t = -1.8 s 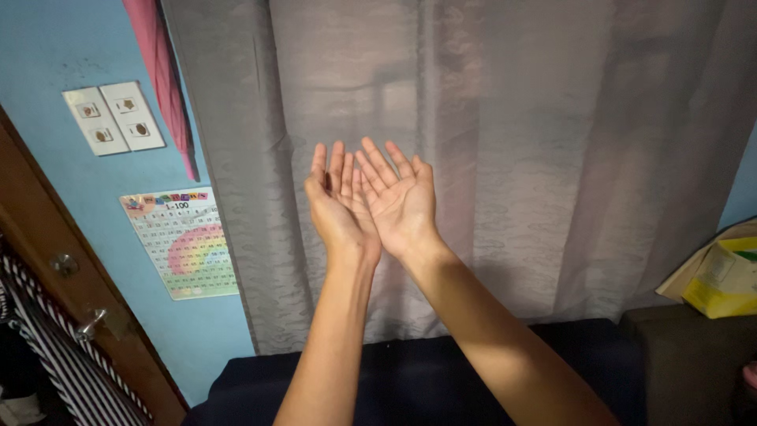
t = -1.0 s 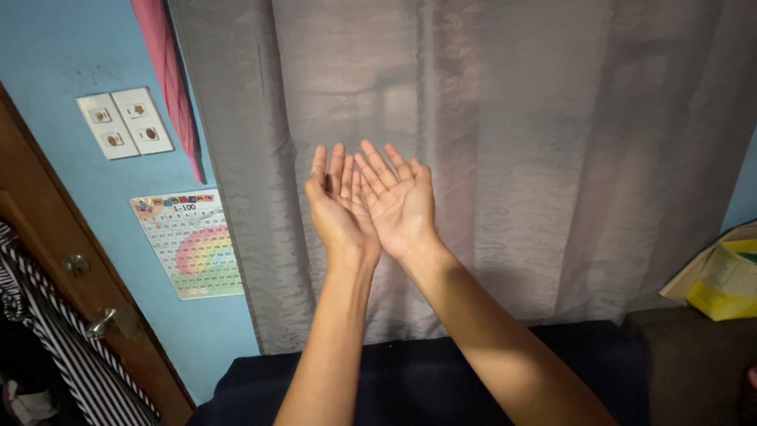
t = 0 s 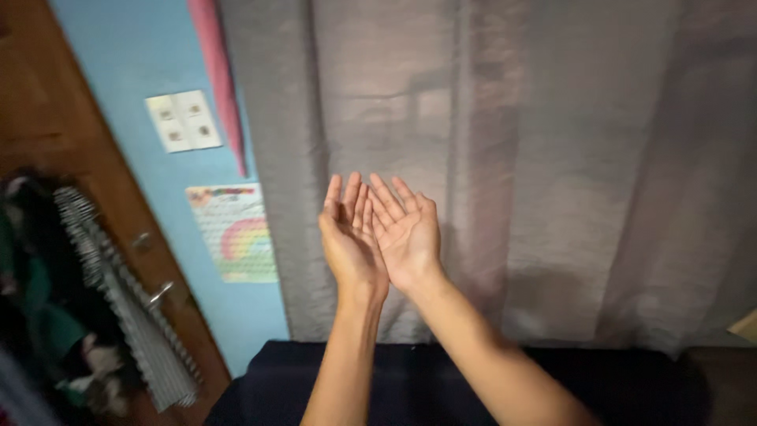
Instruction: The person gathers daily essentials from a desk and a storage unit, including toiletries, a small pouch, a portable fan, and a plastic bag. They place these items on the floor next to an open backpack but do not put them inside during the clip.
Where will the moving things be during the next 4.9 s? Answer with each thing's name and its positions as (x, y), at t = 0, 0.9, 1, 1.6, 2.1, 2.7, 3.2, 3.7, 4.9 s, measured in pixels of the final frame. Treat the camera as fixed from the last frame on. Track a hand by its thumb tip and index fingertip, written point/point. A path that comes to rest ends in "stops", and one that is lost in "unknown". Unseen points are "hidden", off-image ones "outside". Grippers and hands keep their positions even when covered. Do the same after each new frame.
left hand: (324, 204)/(338, 174) outside unknown
right hand: (419, 194)/(391, 177) outside outside unknown

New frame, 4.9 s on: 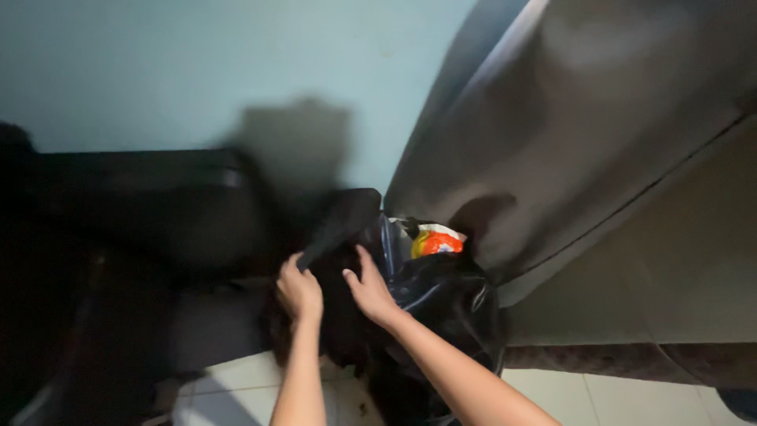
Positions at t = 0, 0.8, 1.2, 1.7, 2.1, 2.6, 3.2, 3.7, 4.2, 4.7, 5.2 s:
black backpack with 68 badge: (335, 278) (290, 311) (197, 381) outside outside outside outside outside outside outside outside
left hand: (303, 264)/(301, 252) (224, 284)/(221, 260) (40, 393)/(15, 333) unknown
right hand: (347, 273)/(361, 245) (323, 265)/(345, 227) (264, 192)/(267, 210) (194, 399)/(209, 348) outside outside outside/(451, 402) outside/(527, 416) (543, 424)/(545, 417) (565, 423)/(560, 411) (532, 399)/(533, 390)

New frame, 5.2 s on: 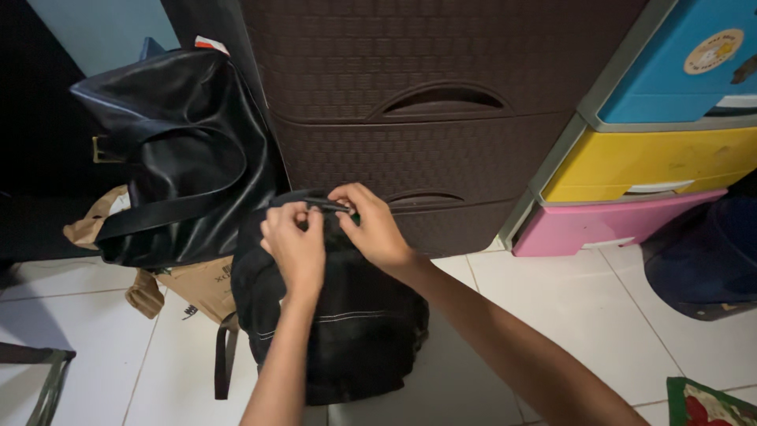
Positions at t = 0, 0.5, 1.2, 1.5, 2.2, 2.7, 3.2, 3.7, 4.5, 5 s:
black backpack with 68 badge: (331, 302) (324, 294) (323, 297) (322, 289) (327, 281) (328, 279) (321, 278) (324, 278) (310, 265) (306, 259)
left hand: (317, 209)/(310, 208) (225, 254)/(226, 259) (233, 245)/(243, 251) (212, 270)/(219, 282) (258, 268)/(233, 234) (264, 238)/(254, 236) (281, 229)/(270, 201) (293, 209)/(280, 205) (189, 292)/(166, 280) (217, 316)/(238, 308)
right hand: (338, 214)/(333, 197) (402, 235)/(398, 227) (271, 251)/(270, 233) (273, 227)/(273, 211) (261, 244)/(259, 223) (322, 210)/(317, 186) (365, 195)/(364, 192) (381, 224)/(386, 225) (397, 285)/(404, 296) (390, 280)/(396, 294)

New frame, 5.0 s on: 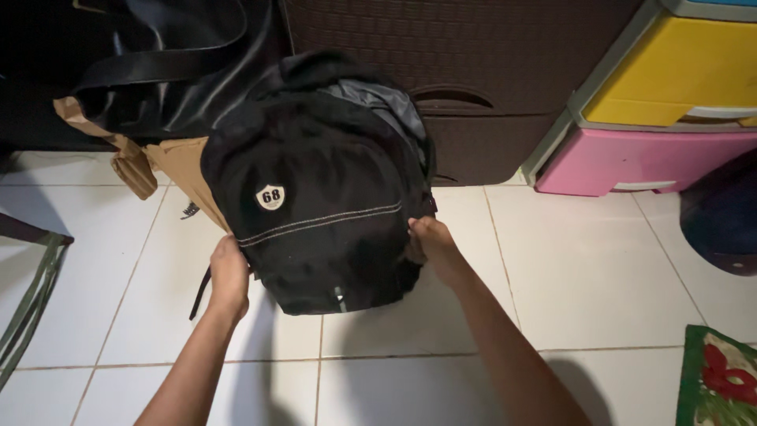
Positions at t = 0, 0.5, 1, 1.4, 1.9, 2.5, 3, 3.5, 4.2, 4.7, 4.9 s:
black backpack with 68 badge: (322, 189) (329, 178) (327, 187) (326, 190) (308, 190) (328, 198) (323, 198) (324, 189) (322, 202) stops
left hand: (230, 240)/(251, 235) (237, 198)/(219, 178) (381, 200)/(391, 171) (377, 184)/(387, 172) (323, 162)/(330, 151) (232, 137)/(241, 133) (193, 180)/(205, 177) (246, 264)/(258, 264) (238, 241)/(215, 244) (280, 255)/(220, 224) (279, 255)/(221, 204)
right hand: (410, 218)/(416, 234) (417, 163)/(412, 175) (370, 189)/(377, 192) (382, 215)/(393, 174) (389, 193)/(391, 187) (335, 179)/(332, 146) (316, 170)/(320, 164) (342, 204)/(341, 201) (323, 291)/(302, 262) (302, 261)/(305, 232) (298, 243)/(301, 224)

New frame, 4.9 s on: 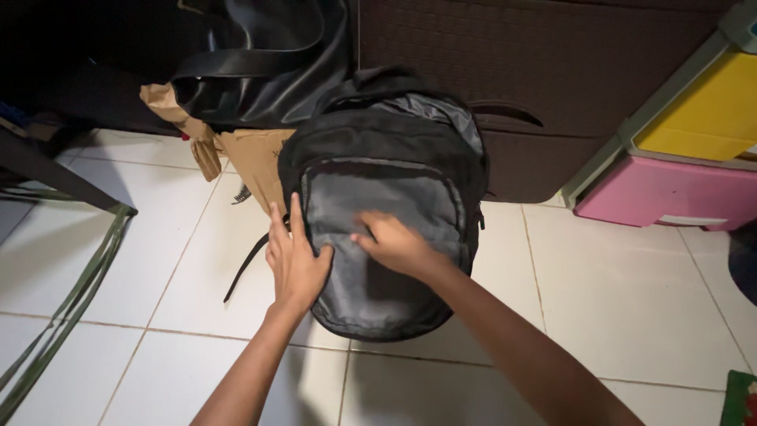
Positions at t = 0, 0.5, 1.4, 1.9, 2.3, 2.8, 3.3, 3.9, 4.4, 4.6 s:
black backpack with 68 badge: (382, 204) (394, 239) stops
left hand: (331, 247)/(287, 194) (299, 200)/(239, 152) unknown
right hand: (351, 238)/(354, 221) (314, 220)/(311, 189) unknown

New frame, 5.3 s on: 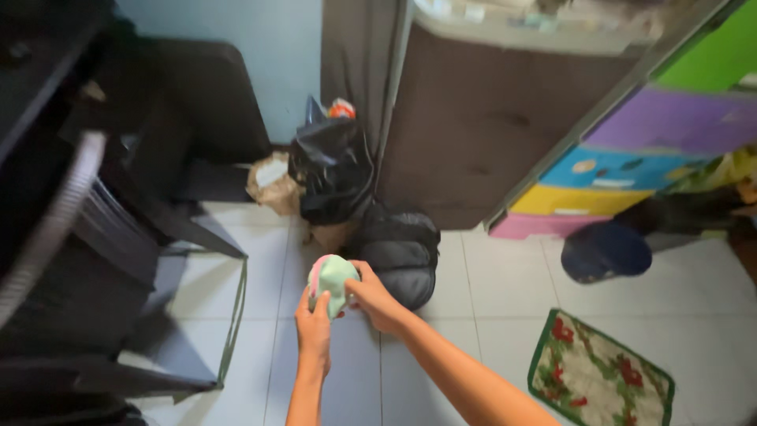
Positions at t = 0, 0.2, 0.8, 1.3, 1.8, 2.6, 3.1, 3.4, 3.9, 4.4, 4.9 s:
small mint-green pouch: (332, 283) (351, 293) (359, 305) (354, 306) (354, 311) hidden hidden hidden hidden hidden hidden
left hand: (327, 290)/(330, 279) (345, 300)/(337, 290) (356, 315)/(338, 300) (352, 319)/(343, 306) (351, 315)/(341, 300) (464, 182)/(471, 161) (631, 38)/(652, 14) outside outside outside outside
right hand: (346, 283)/(346, 263) (365, 297)/(366, 282) (371, 308)/(374, 290) (366, 316)/(364, 301) (363, 319)/(361, 296) (479, 193)/(483, 158) (652, 49)/(670, 4) (676, 2)/outside outside outside outside

